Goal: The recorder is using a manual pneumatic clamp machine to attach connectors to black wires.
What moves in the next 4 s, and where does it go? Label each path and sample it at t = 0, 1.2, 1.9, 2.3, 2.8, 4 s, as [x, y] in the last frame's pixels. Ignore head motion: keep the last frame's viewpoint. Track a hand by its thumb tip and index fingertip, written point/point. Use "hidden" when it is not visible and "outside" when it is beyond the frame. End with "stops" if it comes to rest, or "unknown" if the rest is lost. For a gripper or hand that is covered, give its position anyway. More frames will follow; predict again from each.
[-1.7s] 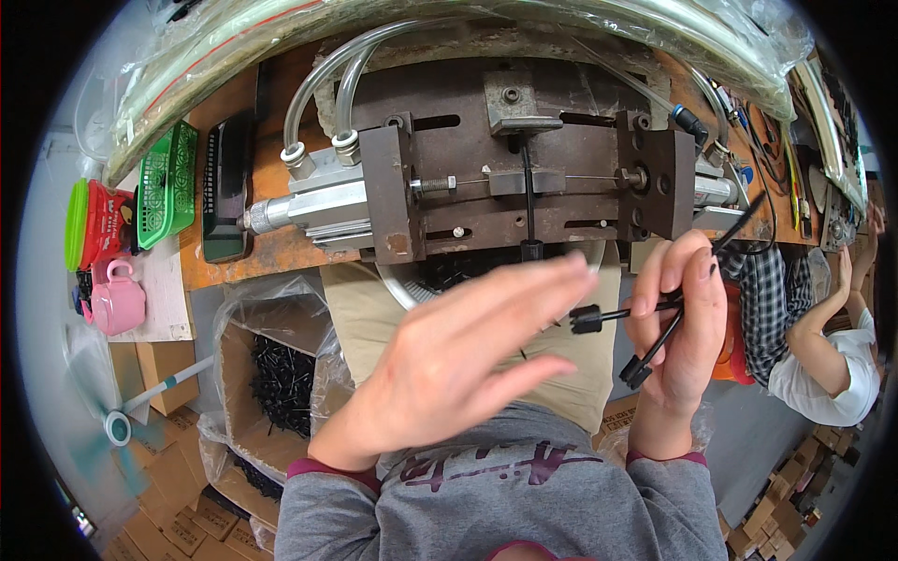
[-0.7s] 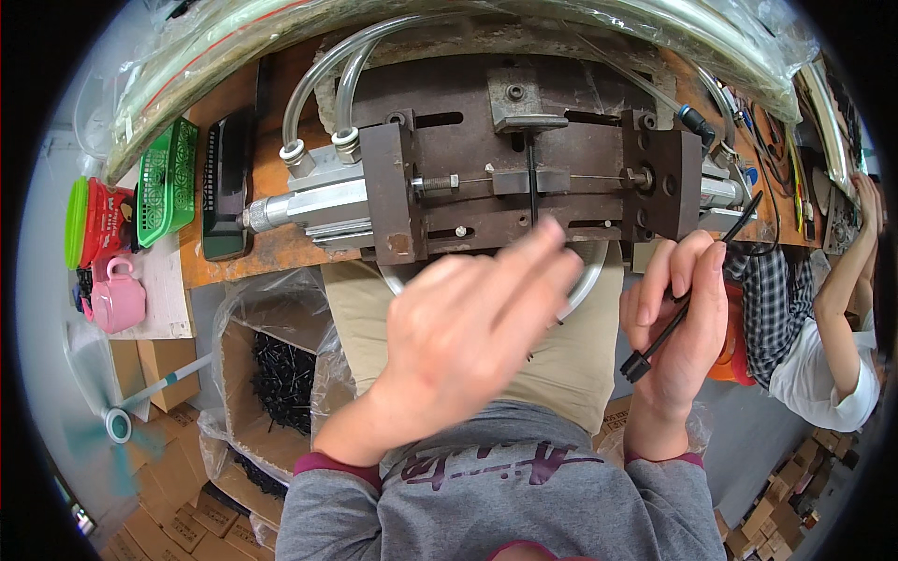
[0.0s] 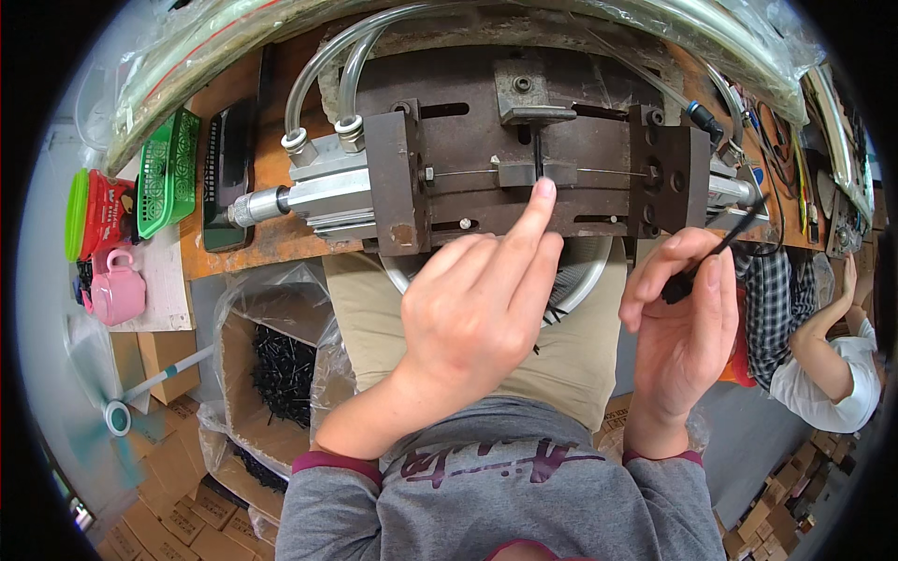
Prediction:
black wire with connector: [539, 165] [538, 213] hidden hidden hidden hidden
black wire with connector: [716, 250] [610, 240] [480, 250] [506, 230] [534, 163] hidden
left hand: [533, 274]/[543, 241] [575, 353]/[595, 319] [479, 324]/[477, 296] [505, 317]/[511, 281] [527, 271]/[532, 245] [565, 198]/[535, 41]
right hand: [726, 260]/[662, 241] [612, 229]/[593, 226] [493, 254]/[488, 193] [492, 351]/[496, 319] [577, 283]/[590, 272] unknown

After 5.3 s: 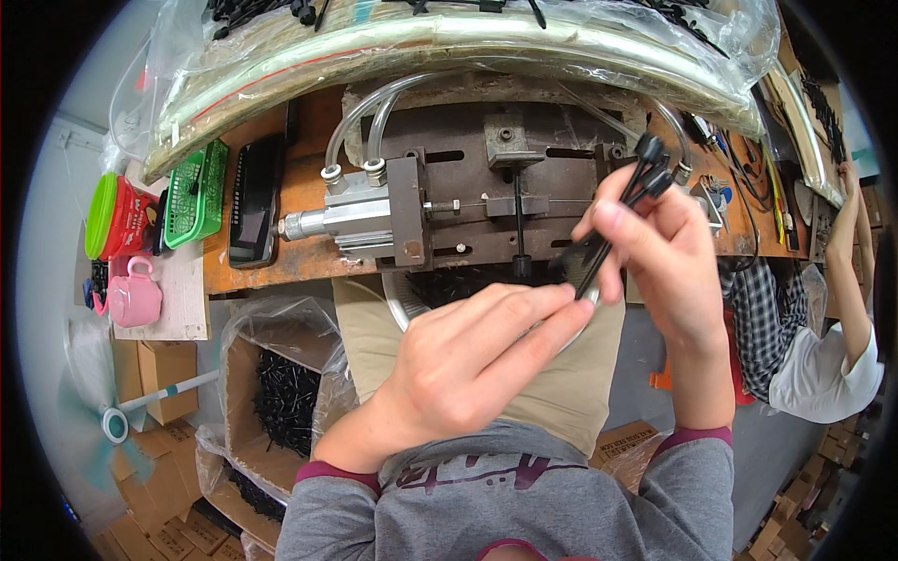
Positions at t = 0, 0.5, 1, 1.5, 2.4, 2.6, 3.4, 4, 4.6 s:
bunch of black wires: [624, 203] [685, 237] hidden hidden hidden hidden hidden hidden hidden
black wire with connector: [589, 266] [518, 195] [517, 220] hidden hidden hidden hidden hidden hidden
black wire with connector: hidden hidden [540, 239] [518, 195] hidden hidden hidden hidden hidden
black wire with connector: hidden hidden [608, 274] [639, 231] [515, 215] [520, 216] hidden hidden hidden
black wire with connector: hidden hidden hidden hidden outside [383, 22] [536, 192] [537, 183] [518, 187]
bunch of black wires: hidden hidden hidden hidden hidden hidden outside outside [604, 75]
left hand: [550, 338]/[576, 306] [523, 284]/[521, 257] [528, 319]/[541, 285] [524, 292]/[524, 260] outside [385, 86]/outside [531, 281]/[527, 261] [543, 272]/[527, 261] [501, 248]/[462, 121]
right hand: [604, 206]/[595, 205] [644, 194]/[644, 161] [614, 243]/[592, 198] [603, 269]/[626, 212] [521, 276]/[534, 239] outside outside outside [562, 92]/[556, 93]

